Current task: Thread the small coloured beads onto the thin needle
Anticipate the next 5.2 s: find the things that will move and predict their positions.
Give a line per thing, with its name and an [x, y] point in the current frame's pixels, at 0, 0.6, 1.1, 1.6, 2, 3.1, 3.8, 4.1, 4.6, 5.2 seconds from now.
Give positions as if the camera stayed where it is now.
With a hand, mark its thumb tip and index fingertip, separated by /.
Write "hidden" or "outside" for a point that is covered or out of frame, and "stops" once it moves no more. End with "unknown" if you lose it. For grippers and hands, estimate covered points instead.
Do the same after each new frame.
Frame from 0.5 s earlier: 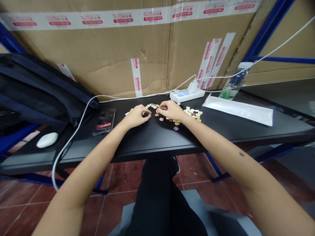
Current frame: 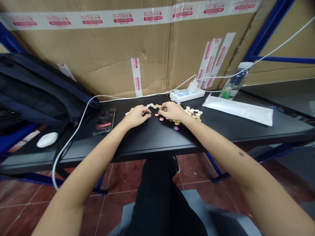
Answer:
pink button bead: [161, 119] [161, 119] [161, 119] [158, 118] [155, 119] hidden [146, 109] [147, 109] [147, 109] [151, 111]
left hand: [149, 115]/[151, 114] [152, 116]/[157, 117] [148, 112]/[150, 113] [147, 113]/[150, 114] [155, 120]/[158, 119] [149, 113]/[150, 110] [150, 112]/[149, 109] [149, 112]/[150, 109] [149, 112]/[150, 108] [153, 115]/[154, 112]
right hand: [160, 112]/[161, 113] [162, 109]/[163, 111] [162, 116]/[164, 117] [160, 120]/[162, 119] [160, 115]/[159, 115] [162, 105]/[160, 106] [160, 110]/[158, 111] [160, 109]/[157, 110] [159, 109]/[157, 110] [156, 110]/[157, 111]

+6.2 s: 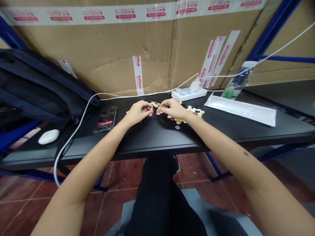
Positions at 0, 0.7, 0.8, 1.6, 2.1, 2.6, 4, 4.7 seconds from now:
thin needle tool: [159, 106] [158, 110] [158, 110] [158, 109] [161, 108] [164, 99] [162, 108] [163, 99]
left hand: [153, 112]/[153, 109] [152, 114]/[153, 113] [151, 114]/[153, 114] [151, 113]/[152, 114] [149, 113]/[152, 113] [148, 112]/[151, 112] [146, 110]/[150, 111] [149, 106]/[148, 107]
right hand: [158, 110]/[158, 113] [159, 114]/[161, 117] [159, 115]/[161, 117] [159, 115]/[162, 115] [162, 113]/[164, 113] [169, 103]/[167, 104] [163, 111]/[161, 110] [165, 103]/[165, 103]

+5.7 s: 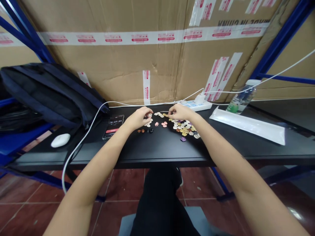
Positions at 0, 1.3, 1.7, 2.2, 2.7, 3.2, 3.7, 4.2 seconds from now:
thin needle tool: [166, 111] [161, 111] [160, 110] [159, 109] [160, 113] [157, 114] stops
white patterned button bead: hidden [156, 118] [156, 117] [152, 115] stops
left hand: [149, 118]/[152, 115] [158, 121]/[157, 117] [159, 122]/[157, 116] [154, 118]/[155, 114] [152, 116]/[153, 113] [153, 118]/[153, 114] stops
right hand: [169, 116]/[169, 118] [157, 117]/[159, 120] [155, 117]/[158, 119] [160, 113]/[161, 114] [163, 115]/[159, 114] [163, 115]/[158, 115] stops

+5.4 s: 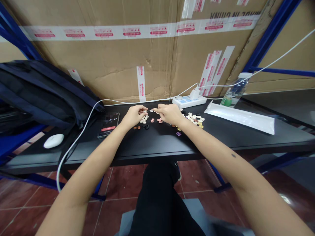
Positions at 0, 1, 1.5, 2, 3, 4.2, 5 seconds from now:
thin needle tool: [152, 111] [153, 109] [155, 105] [155, 105] [153, 105] [152, 107] [155, 105]
white patterned button bead: [146, 112] [150, 114] [150, 112] [135, 117] hidden hidden hidden
left hand: [148, 114]/[148, 111] [153, 117]/[151, 114] [154, 114]/[149, 112] [141, 113]/[140, 111] [146, 113]/[146, 112] [141, 113]/[143, 115] [145, 112]/[151, 105]
right hand: [160, 112]/[152, 111] [151, 114]/[151, 114] [151, 110]/[153, 113] [152, 110]/[154, 112] [152, 111]/[153, 113] [152, 110]/[153, 113] [156, 108]/[156, 110]

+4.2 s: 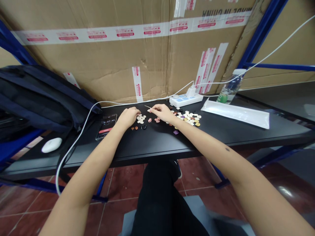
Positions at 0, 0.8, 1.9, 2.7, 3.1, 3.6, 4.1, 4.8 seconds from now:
left hand: [138, 114]/[141, 115] [141, 112]/[147, 106] [152, 119]/[156, 110] [152, 124]/[159, 113] [150, 127]/[161, 115] [151, 130]/[162, 119] [152, 133]/[164, 123] [152, 134]/[165, 124]
right hand: [148, 110]/[150, 113] [153, 108]/[152, 110] [154, 111]/[153, 110] stops

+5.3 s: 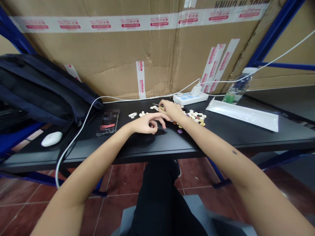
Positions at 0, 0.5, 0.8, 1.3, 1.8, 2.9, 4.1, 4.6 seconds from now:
thin needle tool: [157, 105] [153, 103] [152, 101] [152, 106] [152, 108] stops
left hand: [157, 132]/[170, 123] [155, 131]/[172, 124] [154, 129]/[171, 125] [153, 134]/[163, 138] [154, 140]/[162, 143] [154, 143]/[166, 145] [155, 141]/[167, 141] [155, 140]/[166, 140]
right hand: [159, 108]/[159, 107] [156, 106]/[156, 107] [153, 105]/[154, 109] [154, 114]/[155, 115] [152, 115]/[152, 118] [155, 118]/[155, 120] stops

